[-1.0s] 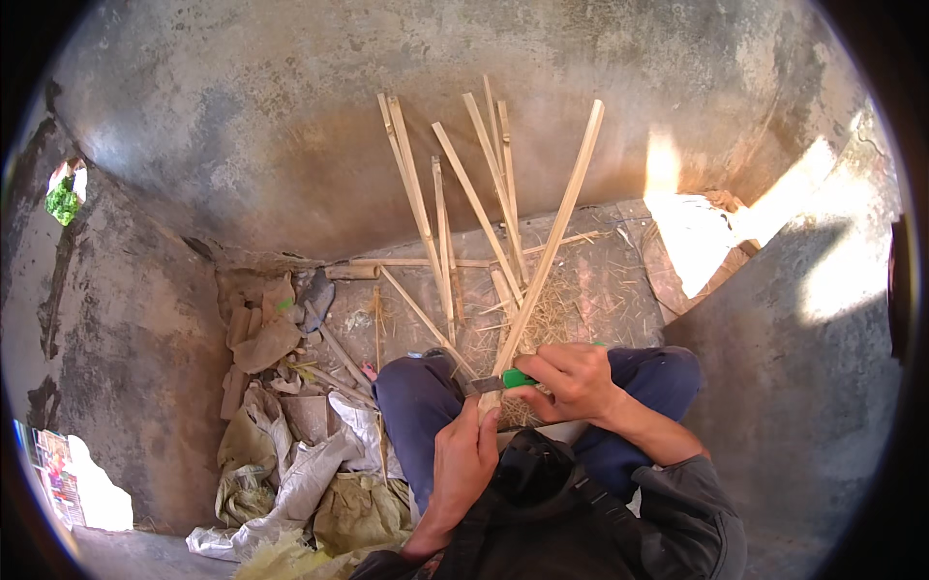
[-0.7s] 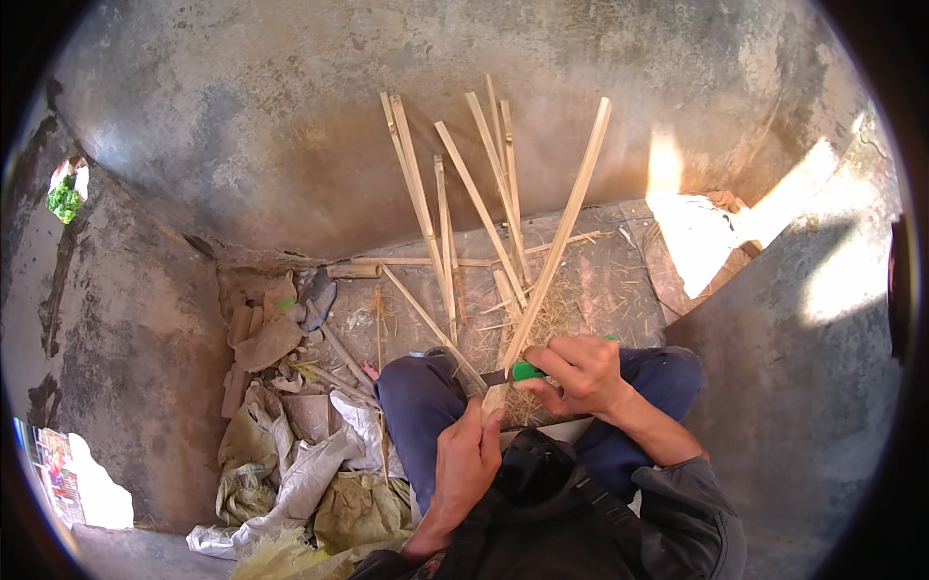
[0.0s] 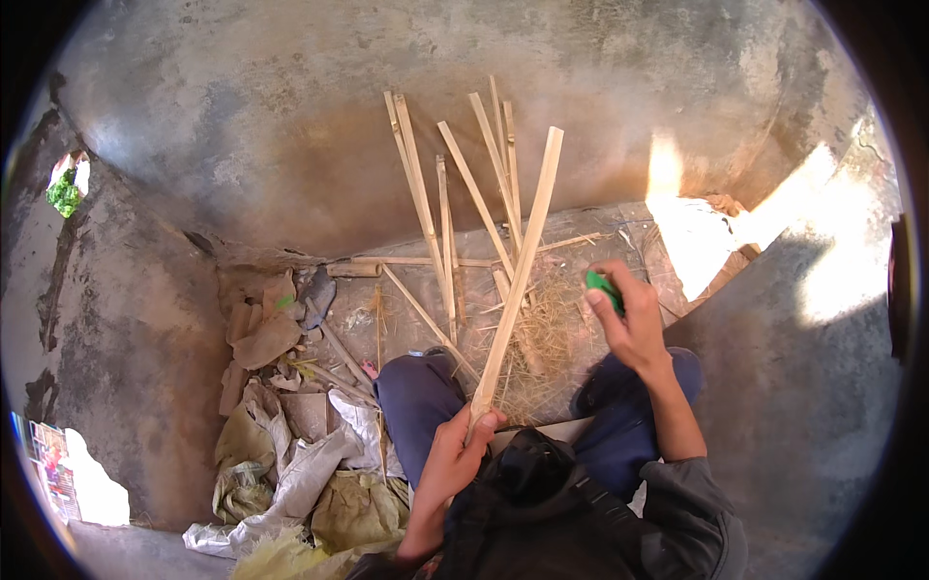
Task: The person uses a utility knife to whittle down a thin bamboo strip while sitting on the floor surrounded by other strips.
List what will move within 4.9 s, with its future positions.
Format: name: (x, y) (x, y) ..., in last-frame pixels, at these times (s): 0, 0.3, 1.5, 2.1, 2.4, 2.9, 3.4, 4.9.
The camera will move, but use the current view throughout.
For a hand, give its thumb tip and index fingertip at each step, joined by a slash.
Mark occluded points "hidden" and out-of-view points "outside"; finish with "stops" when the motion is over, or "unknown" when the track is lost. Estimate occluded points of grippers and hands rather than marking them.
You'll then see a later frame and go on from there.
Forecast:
long flat bamboo strip: (521, 275) (542, 310) (535, 293) (550, 279) (550, 281) (537, 278) (546, 280) (554, 318)
green utility knife: (601, 287) (575, 316) (562, 326) (540, 354) (552, 338) (536, 355) (531, 357) (638, 257)
left hand: (488, 416)/(497, 421) (490, 399)/(518, 421) (511, 377)/(521, 364) (519, 385)/(508, 367) (518, 392)/(509, 370) (499, 387)/(512, 376) (506, 392)/(514, 381) (503, 425)/(514, 413)
right hand: (589, 290)/(595, 276) (549, 328)/(559, 300) (549, 338)/(554, 320) (531, 368)/(545, 347) (545, 347)/(556, 331) (527, 370)/(539, 349) (527, 368)/(540, 348) (621, 258)/(626, 253)

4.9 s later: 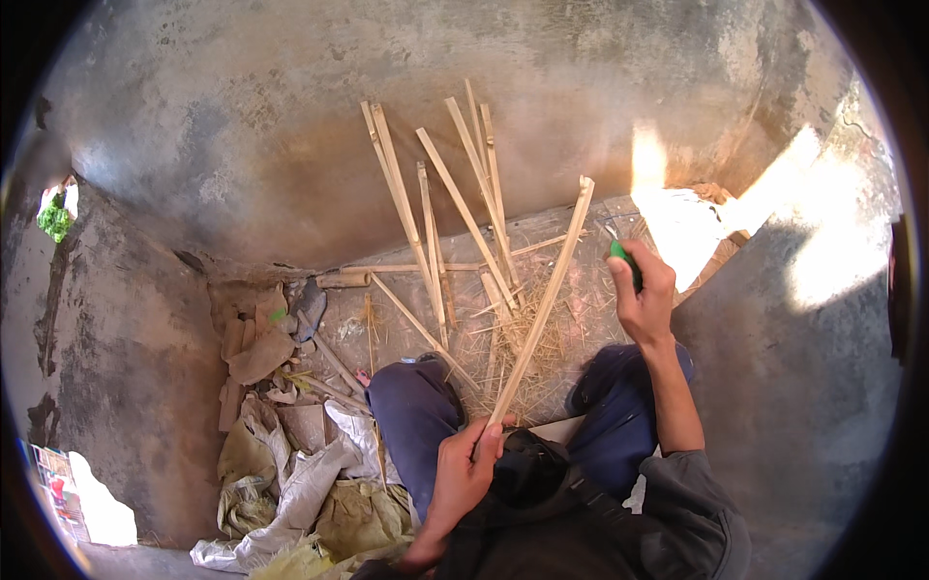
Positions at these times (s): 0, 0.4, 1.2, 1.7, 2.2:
long flat bamboo strip: (540, 319) (525, 282) (544, 325) (525, 287) (532, 304)
green utility knife: (621, 254) (512, 370) (609, 276) (513, 380) (585, 285)
left hand: (494, 428)/(505, 415) (494, 403)/(497, 387) (505, 429)/(498, 419) (504, 406)/(487, 391) (501, 422)/(491, 409)
right hand: (604, 255)/(609, 249) (508, 382)/(519, 362) (596, 281)/(602, 275) (510, 395)/(519, 375) (568, 294)/(577, 288)

